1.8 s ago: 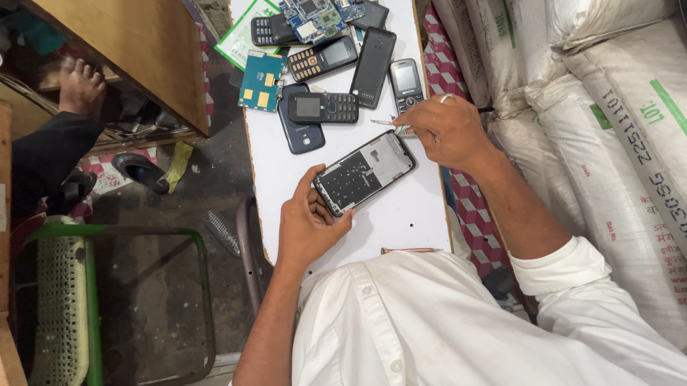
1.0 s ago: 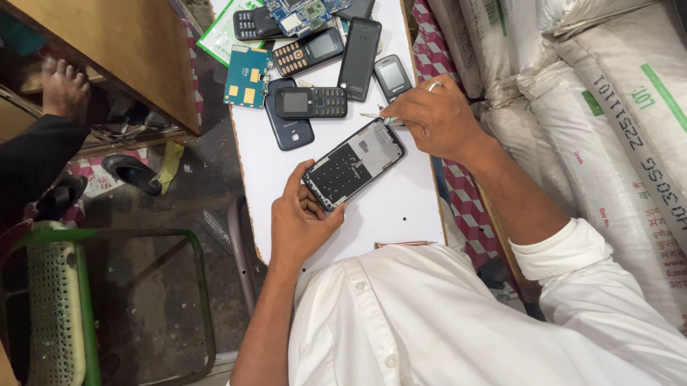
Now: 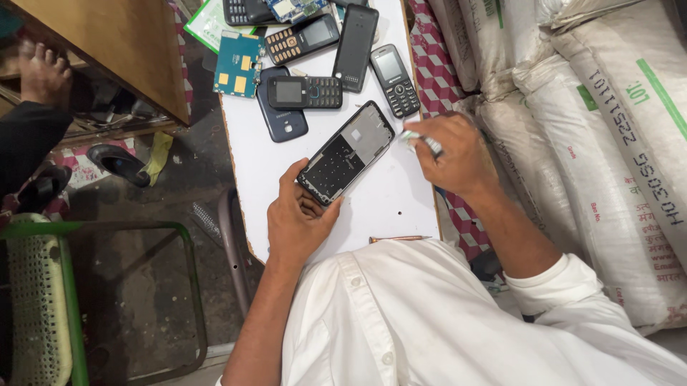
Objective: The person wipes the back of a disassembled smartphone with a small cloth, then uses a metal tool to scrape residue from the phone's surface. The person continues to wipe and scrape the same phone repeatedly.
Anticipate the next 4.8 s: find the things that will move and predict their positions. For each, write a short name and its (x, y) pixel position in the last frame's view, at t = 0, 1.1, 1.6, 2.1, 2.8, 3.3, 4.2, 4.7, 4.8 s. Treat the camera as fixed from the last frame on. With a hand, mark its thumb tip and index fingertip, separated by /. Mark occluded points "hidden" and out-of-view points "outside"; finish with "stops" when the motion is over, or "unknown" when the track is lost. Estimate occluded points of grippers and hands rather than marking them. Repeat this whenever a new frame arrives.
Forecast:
crumpled glue tube: (423, 142) (399, 156) (433, 154) (423, 161) (413, 171) (416, 178) (398, 177) (406, 157) (408, 155)
right hand: (416, 140)/(408, 128) (391, 153)/(390, 135) (444, 139)/(427, 123) (428, 144)/(415, 138) (416, 161)/(395, 145) (414, 173)/(405, 166) (393, 185)/(404, 141) (405, 164)/(409, 137) (408, 154)/(409, 131)

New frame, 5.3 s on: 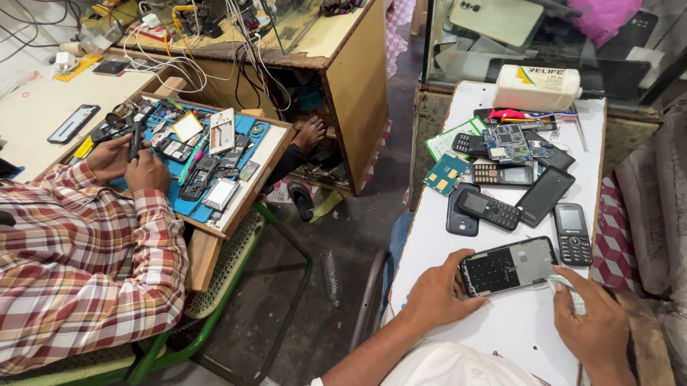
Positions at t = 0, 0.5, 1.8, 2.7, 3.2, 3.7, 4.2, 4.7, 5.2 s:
crumpled glue tube: (569, 293) (585, 298) (594, 320) (583, 319) (579, 318) (574, 318) (585, 305) (582, 281) (587, 294)
right hand: (559, 286)/(561, 272) (590, 290)/(594, 275) (586, 319)/(587, 297) (580, 321)/(584, 304) (572, 318)/(574, 298) (558, 323)/(565, 286) (573, 310)/(579, 296) (575, 291)/(575, 280) (563, 290)/(563, 289)

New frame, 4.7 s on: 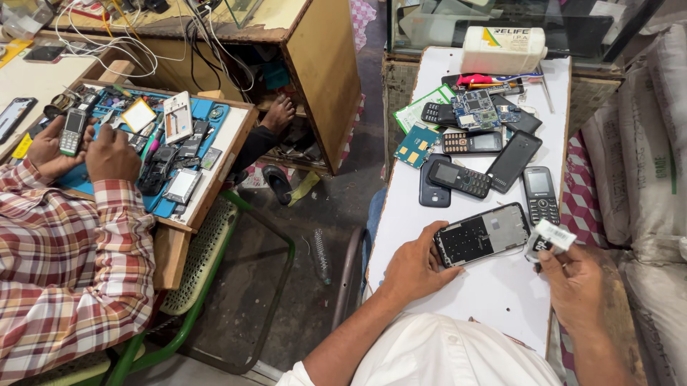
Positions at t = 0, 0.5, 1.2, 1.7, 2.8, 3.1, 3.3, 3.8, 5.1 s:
crumpled glue tube: (547, 241) (553, 253) (560, 256) (527, 237) (525, 228) (519, 234) (518, 236) (471, 250) (471, 250)
right hand: (542, 251)/(541, 241) (531, 252)/(531, 250) (542, 253)/(542, 249) (533, 241)/(536, 234) (536, 236)/(539, 233) (533, 243)/(537, 231) (537, 242)/(535, 231) (488, 259)/(489, 251) (483, 258)/(486, 251)

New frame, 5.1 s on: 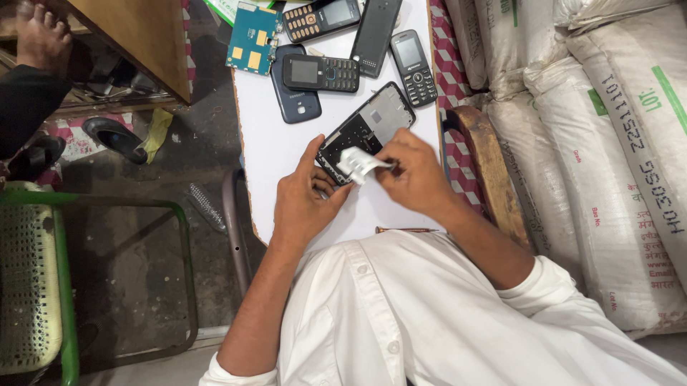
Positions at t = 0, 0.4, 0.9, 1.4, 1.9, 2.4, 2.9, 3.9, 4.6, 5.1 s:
disassembled smartphone frame: (365, 133) (363, 132) (362, 134) (361, 133) (357, 138) (367, 156) (361, 170) (332, 191) (342, 202) (339, 207)
crumpled glue tube: (363, 164) (347, 181) (389, 131) (403, 110) (455, 90) (468, 86) (468, 87) outside outside outside
left hand: (350, 189)/(321, 135) (347, 191)/(319, 135) (349, 191)/(320, 136) (347, 188)/(318, 134) (344, 189)/(312, 136) (349, 203)/(327, 146) (336, 205)/(312, 148) (278, 172)/(303, 136) (291, 176)/(313, 145) (294, 178)/(314, 150)
right hand: (377, 168)/(378, 160) (364, 185)/(362, 175) (402, 140)/(406, 132) (415, 117)/(421, 112) (439, 104)/(435, 104) (460, 99)/(448, 103) (459, 100)/(447, 102) outside outside outside

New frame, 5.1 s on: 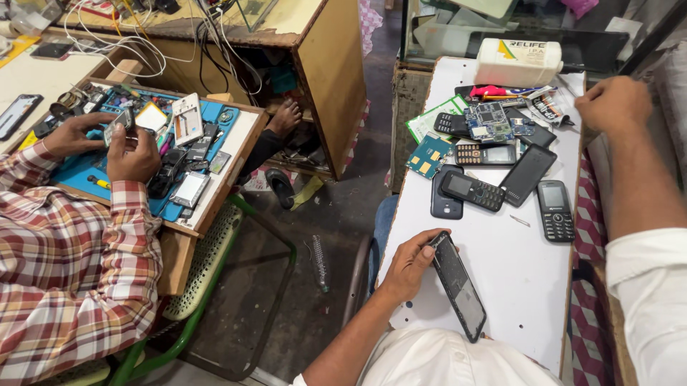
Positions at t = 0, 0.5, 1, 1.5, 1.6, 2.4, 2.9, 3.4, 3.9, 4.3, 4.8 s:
disassembled smartphone frame: (457, 286) (460, 286) (462, 285) (461, 277) (463, 278) (468, 267) (474, 273) stops
thin metal scraping tool: (569, 88) (628, 98) (572, 239) (556, 256) (553, 262) (554, 287) (547, 287) (543, 285) (556, 296) (550, 319) (550, 323)
left hand: (433, 248)/(449, 234) (431, 249)/(445, 232) (436, 250)/(450, 229) (431, 245)/(443, 224) (432, 246)/(443, 223) (434, 242)/(440, 221) (440, 239)/(447, 222) (441, 236)/(447, 220) (438, 241)/(443, 223) (438, 243)/(445, 220) (439, 248)/(446, 220)
right hand: (577, 100)/(585, 99) (647, 113)/(646, 113) (592, 238)/(589, 236) (557, 256)/(563, 251) (550, 262)/(557, 259) (538, 286)/(542, 277) (526, 281)/(534, 266) (525, 276)/(531, 261) (538, 285)/(543, 271) (531, 311)/(527, 296) (526, 313)/(526, 297)

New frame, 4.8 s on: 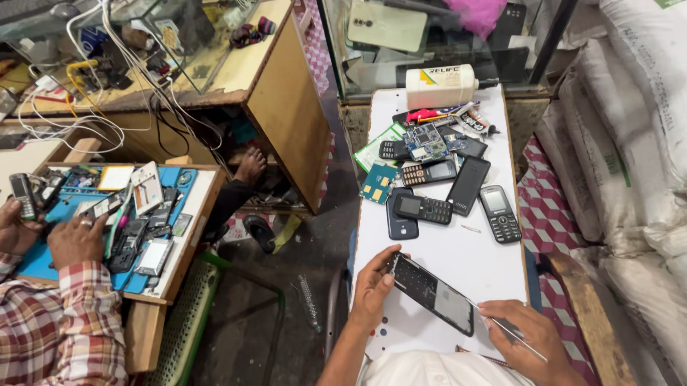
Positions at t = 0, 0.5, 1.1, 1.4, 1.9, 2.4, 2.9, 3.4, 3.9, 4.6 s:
thin metal scraping tool: (509, 331) (506, 329) (500, 329) (501, 326) (493, 332) (505, 344) (510, 346) (509, 345) (506, 337) (502, 344)
left hand: (392, 277)/(398, 248) (393, 266)/(403, 249) (393, 263)/(400, 244) (414, 279)/(394, 241) (417, 304)/(393, 247) (416, 286)/(398, 254) (414, 280)/(397, 252) (406, 276)/(396, 257) (421, 281)/(401, 255) (415, 283)/(398, 255)
right hand: (488, 326)/(485, 309) (489, 323)/(482, 308) (480, 324)/(473, 311) (479, 316)/(475, 304) (483, 326)/(477, 309) (491, 335)/(485, 321) (498, 338)/(491, 326) (498, 337)/(493, 326) (496, 339)/(498, 323) (490, 341)/(481, 322)

